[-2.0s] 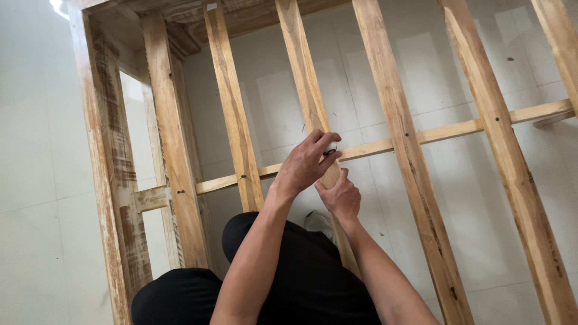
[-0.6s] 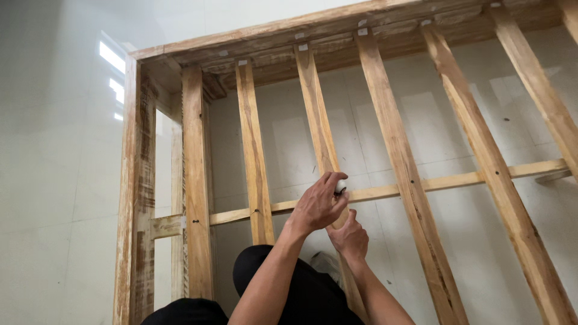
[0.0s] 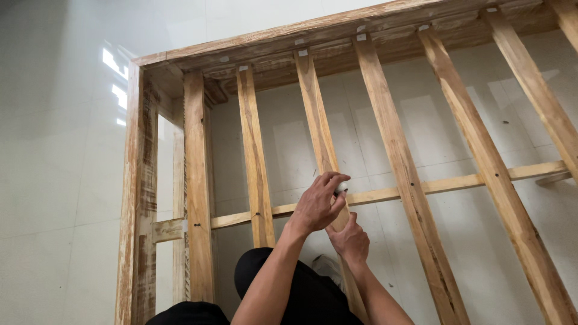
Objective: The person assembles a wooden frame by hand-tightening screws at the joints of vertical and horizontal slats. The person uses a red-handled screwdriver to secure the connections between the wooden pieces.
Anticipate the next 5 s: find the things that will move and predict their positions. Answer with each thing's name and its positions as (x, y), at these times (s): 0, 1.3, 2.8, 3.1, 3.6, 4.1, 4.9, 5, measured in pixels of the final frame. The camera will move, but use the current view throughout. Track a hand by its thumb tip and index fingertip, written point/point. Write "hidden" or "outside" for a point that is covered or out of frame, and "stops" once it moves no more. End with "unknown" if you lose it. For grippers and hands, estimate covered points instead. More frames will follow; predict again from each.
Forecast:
left hand: (344, 195)/(350, 179) (354, 200)/(338, 187) (349, 202)/(345, 189) (346, 201)/(343, 186) stops

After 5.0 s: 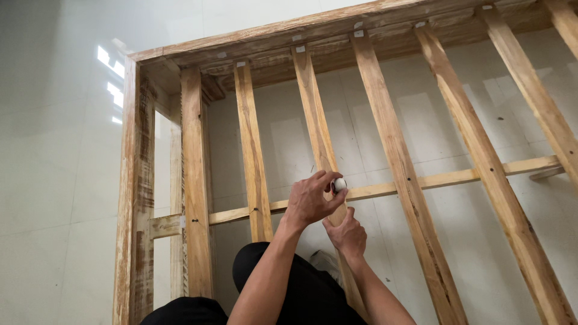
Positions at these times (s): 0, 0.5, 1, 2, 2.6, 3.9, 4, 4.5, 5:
left hand: (344, 193)/(341, 180) (342, 188)/(340, 179) (341, 191)/(336, 177) (341, 191)/(344, 177) (343, 193)/(342, 179) (338, 191)/(344, 173) (338, 192)/(344, 175) (330, 194)/(348, 168) (338, 190)/(346, 170)

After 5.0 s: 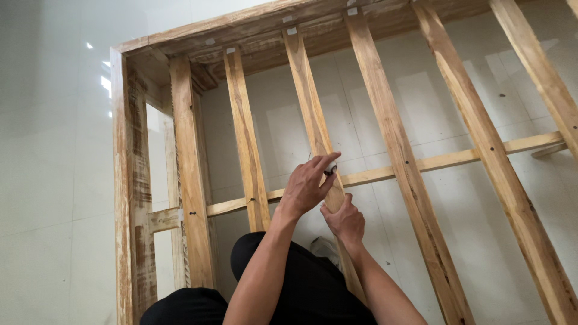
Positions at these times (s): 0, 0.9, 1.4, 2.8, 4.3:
red, white and blue handled screwdriver: (330, 169) (328, 172) (329, 174) (324, 170) (322, 178)
left hand: (333, 176)/(340, 155) (339, 182)/(332, 165) (341, 184)/(331, 167) (332, 176)/(324, 170) (337, 175)/(316, 182)
right hand: (322, 207)/(342, 201) (322, 206)/(343, 200) (323, 206)/(343, 200) (323, 206)/(344, 200) (326, 196)/(338, 187)

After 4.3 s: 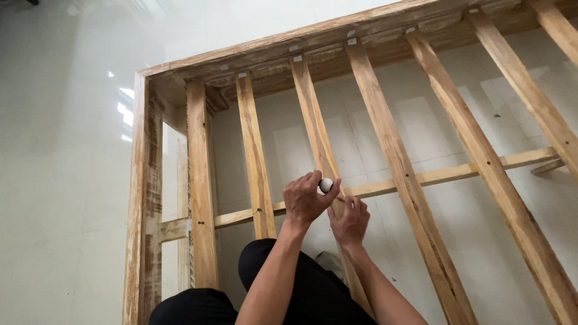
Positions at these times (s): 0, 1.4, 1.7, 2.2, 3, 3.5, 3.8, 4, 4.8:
red, white and blue handled screwdriver: (325, 185) (319, 184) (319, 184) (320, 183) (342, 165) (418, 155) (424, 149) stops
left hand: (339, 182)/(319, 189) (333, 181)/(314, 188) (333, 180)/(314, 187) (334, 182)/(314, 188) (354, 164)/(341, 165) (429, 158)/(419, 151) (434, 154)/(422, 148) (438, 154)/(422, 146) (433, 153)/(420, 145)
right hand: (330, 207)/(341, 199) (334, 195)/(337, 195) (333, 197)/(337, 197) (339, 201)/(350, 190) (408, 217)/(415, 206) (442, 217)/(435, 240) stops

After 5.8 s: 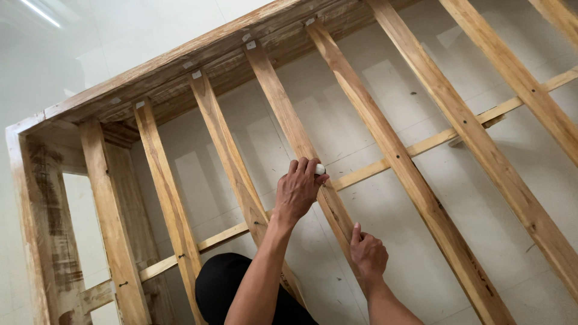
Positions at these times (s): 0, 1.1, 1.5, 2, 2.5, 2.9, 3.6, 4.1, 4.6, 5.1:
red, white and blue handled screwdriver: (319, 171) (332, 173) (328, 177) (326, 180) hidden hidden (340, 172) (323, 171) (333, 181) (330, 182)
left hand: (327, 176)/(317, 167) (342, 178)/(323, 175) (332, 169)/(323, 161) (316, 179)/(313, 179) (322, 171)/(326, 180) (330, 172)/(329, 178) (340, 180)/(343, 166) (334, 181)/(322, 171) (255, 249)/(253, 233) (248, 259)/(246, 244)
right hand: (356, 225)/(354, 245) (357, 224)/(355, 244) (357, 224)/(354, 243) (358, 224)/(355, 244) (357, 225)/(354, 243) (356, 227)/(353, 246) (360, 223)/(368, 219) (316, 190)/(322, 172) (327, 183)/(347, 182) (334, 180)/(342, 182)

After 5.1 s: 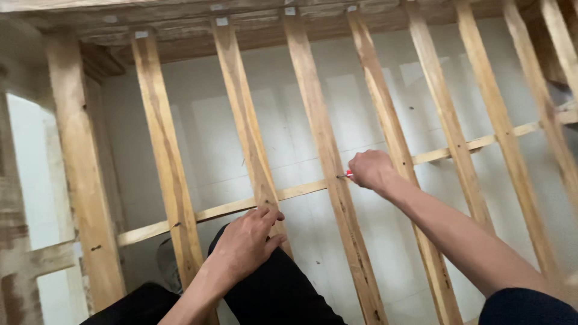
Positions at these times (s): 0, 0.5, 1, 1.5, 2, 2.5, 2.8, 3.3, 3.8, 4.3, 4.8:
left hand: (283, 237)/(279, 221) (277, 230)/(276, 211) (274, 234)/(273, 216) (270, 231)/(269, 215) (270, 226)/(268, 211) (267, 224)/(264, 210) (265, 221)/(263, 206) (262, 219)/(261, 204) stops
right hand: (358, 173)/(362, 176) (347, 172)/(358, 169) (352, 179)/(363, 180) (353, 174)/(359, 183) (352, 171)/(364, 176) (358, 180)/(367, 175) (355, 187)/(356, 170) (350, 173)/(363, 178) (360, 184)/(359, 178) (352, 167)/(367, 180) (349, 177)/(362, 176)

